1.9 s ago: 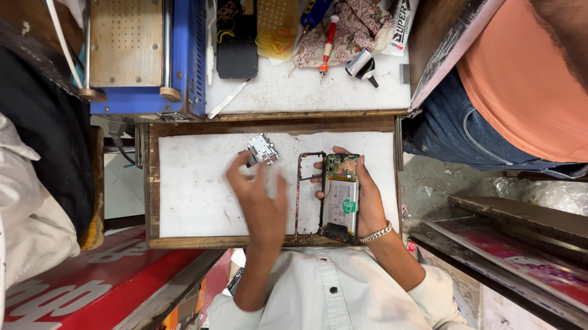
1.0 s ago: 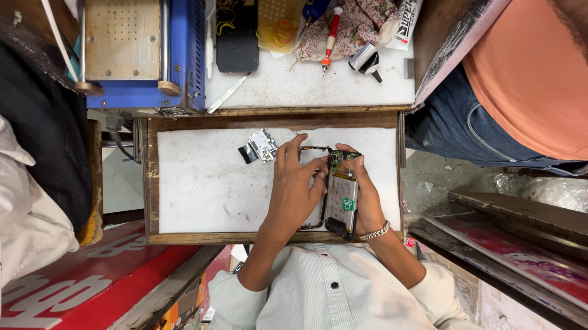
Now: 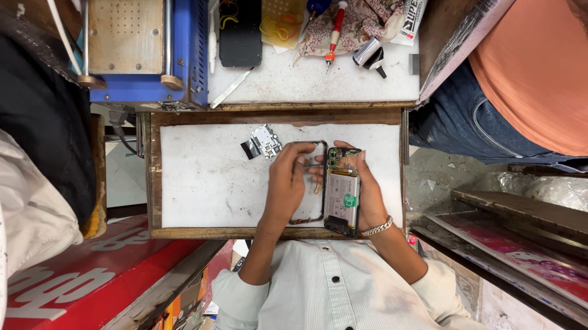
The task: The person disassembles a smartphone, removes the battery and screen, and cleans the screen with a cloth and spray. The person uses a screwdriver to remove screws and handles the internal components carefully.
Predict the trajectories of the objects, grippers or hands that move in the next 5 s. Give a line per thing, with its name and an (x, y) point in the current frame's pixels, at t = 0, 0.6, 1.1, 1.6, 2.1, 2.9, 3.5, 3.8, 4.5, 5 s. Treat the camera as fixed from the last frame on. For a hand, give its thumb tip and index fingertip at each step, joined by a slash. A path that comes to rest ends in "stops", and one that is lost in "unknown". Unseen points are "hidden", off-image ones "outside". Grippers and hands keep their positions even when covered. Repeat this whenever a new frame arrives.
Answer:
opened smartphone chassis: (343, 191) (361, 182) (350, 184) (358, 184) (350, 186) (345, 175) (335, 184) (349, 180) (356, 185) (352, 190)
black plastic phone frame: (309, 183) (294, 37) (292, 48) stops
silver metal shield plate with black flap: (264, 142) (264, 142) (270, 142) (318, 45) (310, 50) stops
white phone battery with green tab: (342, 195) (360, 187) (349, 189) (358, 191) (355, 196) (343, 177) (334, 187) (326, 190) (244, 161) (244, 163)
left hand: (302, 155)/(313, 147) outside (284, 151)/(269, 129) (332, 69)/(314, 42) (354, 180)/(359, 163) (356, 195)/(343, 198) (349, 202)/(336, 209) (317, 193)/(316, 203) (260, 181)/(260, 169) (330, 175)/(346, 164)
right hand: (365, 151)/(334, 143) (394, 142)/(361, 132) (378, 142)/(346, 135) (393, 141)/(353, 130) (383, 147)/(342, 131) (379, 139)/(338, 121) (363, 144)/(325, 132) (381, 136)/(338, 128) (397, 140)/(346, 128) (396, 151)/(343, 130)

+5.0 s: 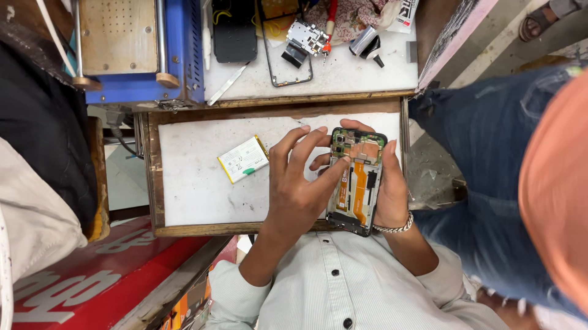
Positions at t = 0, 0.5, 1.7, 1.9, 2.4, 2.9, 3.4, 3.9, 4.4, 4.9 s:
opened smartphone chassis: (355, 182) (351, 182) (371, 157) (371, 154) (348, 141) (289, 133) (307, 143) (312, 157) (328, 171) (329, 173)
phone screen with yellow backing and flex cable: hidden hidden hidden hidden (379, 153) (382, 158) (379, 164) (389, 170) (379, 159) (380, 161)
left hand: (332, 167)/(347, 155) (326, 162)/(338, 153) (365, 211)/(334, 152) (362, 207)/(334, 152) (344, 200)/(312, 151) (295, 187)/(266, 148) (304, 196)/(284, 154) (273, 206)/(314, 170) (281, 215)/(323, 172) (286, 218)/(317, 172)
right hand: (398, 140)/(343, 121) (373, 132)/(334, 135) (416, 120)/(377, 100) (418, 122)/(382, 99) (419, 127)/(390, 104) (401, 143)/(390, 110) (374, 147)/(391, 109) (399, 138)/(387, 124) (357, 130)/(348, 122) (357, 132)/(353, 128)

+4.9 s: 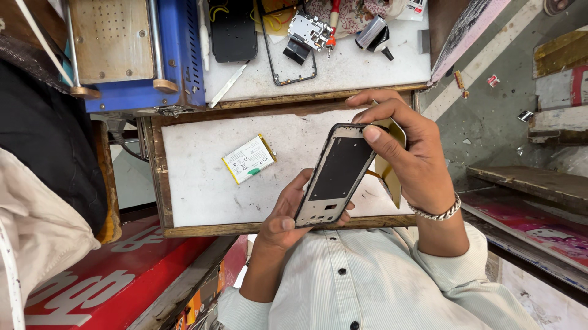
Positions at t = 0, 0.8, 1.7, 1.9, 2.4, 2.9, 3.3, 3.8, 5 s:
opened smartphone chassis: (336, 174) (333, 169) (332, 168) (334, 168) (334, 172) (330, 167) (333, 169) (330, 166) (312, 160)
phone screen with yellow backing and flex cable: (390, 163) (386, 167) (383, 171) (382, 172) (382, 173) (379, 174) (378, 173) (373, 167) (359, 161)
left hand: (292, 221)/(323, 171) (285, 214)/(329, 168) (284, 212)/(327, 168) (285, 210)/(324, 169) (289, 213)/(318, 171) (284, 210)/(317, 171) (289, 211)/(316, 173) (287, 209)/(315, 172) (269, 200)/(311, 165)
right hand: (365, 133)/(361, 128) (371, 130)/(354, 122) (364, 136)/(359, 124) (363, 136)/(360, 127) (364, 139)/(360, 130) (359, 141)/(353, 125) (365, 131)/(360, 129) (361, 126)/(355, 126) (339, 127)/(334, 118)

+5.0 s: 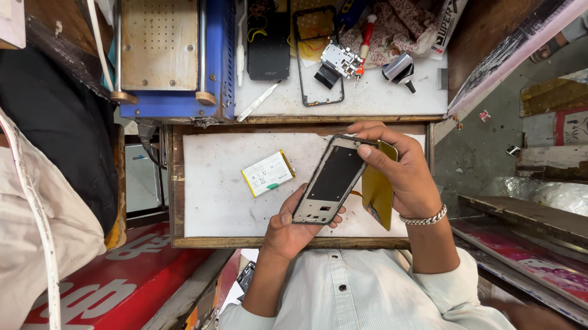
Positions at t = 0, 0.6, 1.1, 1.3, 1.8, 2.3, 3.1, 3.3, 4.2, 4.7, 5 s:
opened smartphone chassis: (334, 180) (316, 176) (316, 175) (335, 171) (360, 132) (402, 30) (402, 45) stops
phone screen with yellow backing and flex cable: (379, 184) (386, 167) (405, 171) (419, 179) (405, 191) (414, 189) (418, 190) (415, 184) (355, 172) (384, 185) (402, 184)
left hand: (287, 216)/(325, 184) (274, 222)/(314, 186) (289, 222)/(299, 183) (313, 217)/(308, 185) (330, 177)/(337, 152) (394, 77)/(368, 55) (406, 171)/(402, 142) (394, 237)/(397, 206) (317, 196)/(331, 180) (370, 229)/(370, 219) (397, 261)/(402, 237)
right hand: (361, 151)/(356, 142) (409, 111)/(372, 110) (454, 104)/(398, 111) (459, 125)/(414, 124) (437, 133)/(402, 137) (446, 135)/(414, 138) (463, 137)/(428, 136) (468, 132)/(427, 128) (390, 155)/(378, 153) (405, 164)/(383, 129) (409, 163)/(359, 132)

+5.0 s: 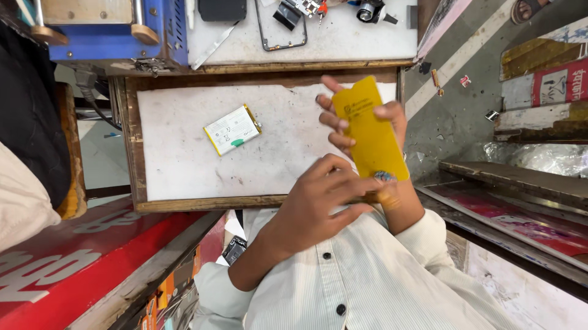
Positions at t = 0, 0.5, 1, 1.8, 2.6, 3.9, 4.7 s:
phone screen with yellow backing and flex cable: (371, 130) (356, 106) (326, 82) (333, 84) (346, 82) (355, 89) (313, 124)
left hand: (365, 208)/(369, 182) (344, 159)/(345, 147) (317, 140)/(315, 127) (319, 144)/(328, 128) (326, 147)/(328, 138) (277, 108)/(280, 112) (372, 85)/(335, 7)
right hand: (378, 108)/(329, 81) (373, 83)/(343, 19) (333, 71)/(295, 43) (341, 76)/(305, 38) (355, 74)/(316, 30) (375, 70)/(326, 35) (338, 75)/(289, 69)

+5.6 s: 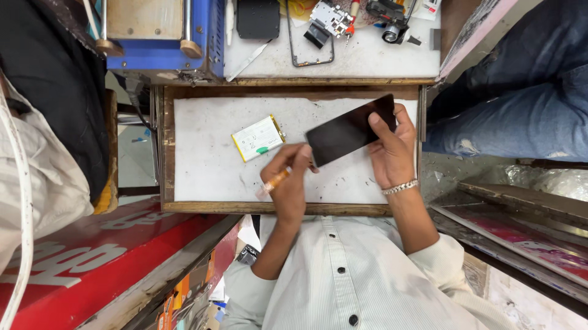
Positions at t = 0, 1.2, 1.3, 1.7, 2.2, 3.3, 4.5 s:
white phone battery with green tab: (258, 138) (198, 151) stops
phone screen with yellow backing and flex cable: (351, 130) (422, 105) (443, 102) (416, 108) (411, 94) (341, 143) (318, 158)
left hand: (311, 150)/(312, 146) (202, 152)/(182, 136) (214, 150)/(194, 134) (317, 146)/(314, 142) (211, 243)/(214, 247) (250, 227)/(239, 212) (267, 162)/(263, 142)
right hand: (373, 117)/(376, 107) (403, 131)/(395, 116) (421, 124)/(409, 116) (402, 128)/(395, 111) (402, 122)/(394, 110) (358, 148)/(349, 143) (345, 183)/(351, 138)

